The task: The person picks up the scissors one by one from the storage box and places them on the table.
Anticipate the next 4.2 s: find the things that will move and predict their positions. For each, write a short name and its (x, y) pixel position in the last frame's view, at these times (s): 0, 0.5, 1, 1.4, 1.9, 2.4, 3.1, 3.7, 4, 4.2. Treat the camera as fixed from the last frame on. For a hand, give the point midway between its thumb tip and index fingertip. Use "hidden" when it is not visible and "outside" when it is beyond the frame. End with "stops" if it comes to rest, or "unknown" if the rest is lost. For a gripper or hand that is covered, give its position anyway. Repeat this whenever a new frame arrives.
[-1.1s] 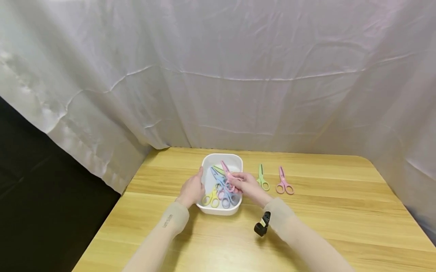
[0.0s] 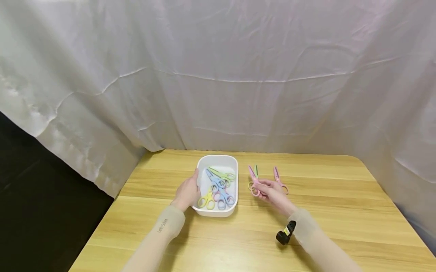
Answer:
pink scissors: (255, 181) (271, 184) (287, 183) (298, 181) (300, 184) stops
right hand: (256, 184) (271, 186) (285, 186) (296, 183) (297, 185) (297, 185) (304, 184) (305, 187) stops

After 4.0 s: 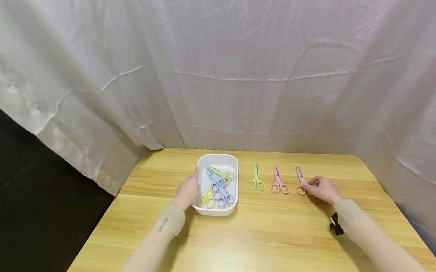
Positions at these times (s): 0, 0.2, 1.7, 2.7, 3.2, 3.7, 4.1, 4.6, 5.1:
right hand: (306, 186) (306, 187) (306, 189) (294, 174) (261, 170) (234, 166) (224, 162) (216, 163) (215, 167)

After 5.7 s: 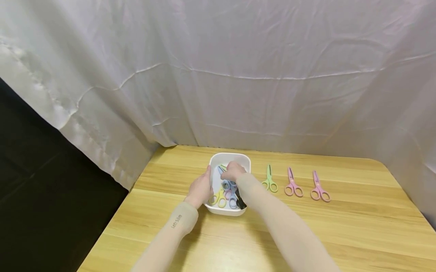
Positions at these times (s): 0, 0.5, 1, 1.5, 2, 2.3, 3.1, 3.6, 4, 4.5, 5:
blue scissors: (225, 179) (225, 179) (225, 179) (225, 180) (225, 180) (224, 181) (226, 172) (226, 170) (229, 168) (238, 168) (248, 171)
right hand: (226, 177) (225, 178) (226, 179) (227, 178) (226, 179) (226, 178) (227, 173) (225, 170) (228, 166) (236, 165) (247, 169)

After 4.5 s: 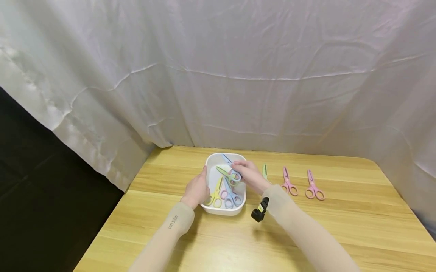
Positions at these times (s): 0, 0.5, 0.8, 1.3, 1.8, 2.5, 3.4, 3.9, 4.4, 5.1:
blue scissors: (234, 168) (244, 171) (250, 173) (258, 177) (266, 180) (276, 182) (297, 183) (312, 182) (324, 184) (341, 188)
right hand: (232, 165) (243, 169) (249, 171) (258, 175) (265, 178) (276, 180) (296, 181) (310, 181) unknown

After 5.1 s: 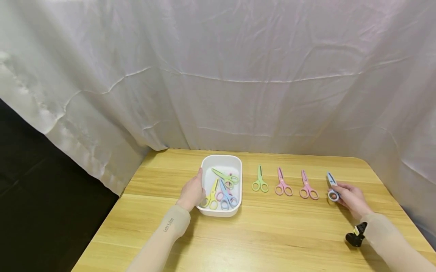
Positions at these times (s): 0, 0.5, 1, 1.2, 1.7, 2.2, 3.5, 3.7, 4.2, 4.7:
right hand: (333, 186) (333, 186) (334, 186) (334, 186) (337, 187) (336, 188) (333, 188) (332, 185) (311, 182) (298, 187)

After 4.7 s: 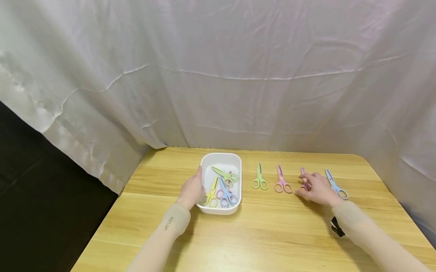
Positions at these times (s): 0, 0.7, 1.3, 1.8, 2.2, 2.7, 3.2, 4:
right hand: (297, 184) (263, 174) (233, 176) (226, 188) (228, 183) (228, 181) (228, 183) (227, 187)

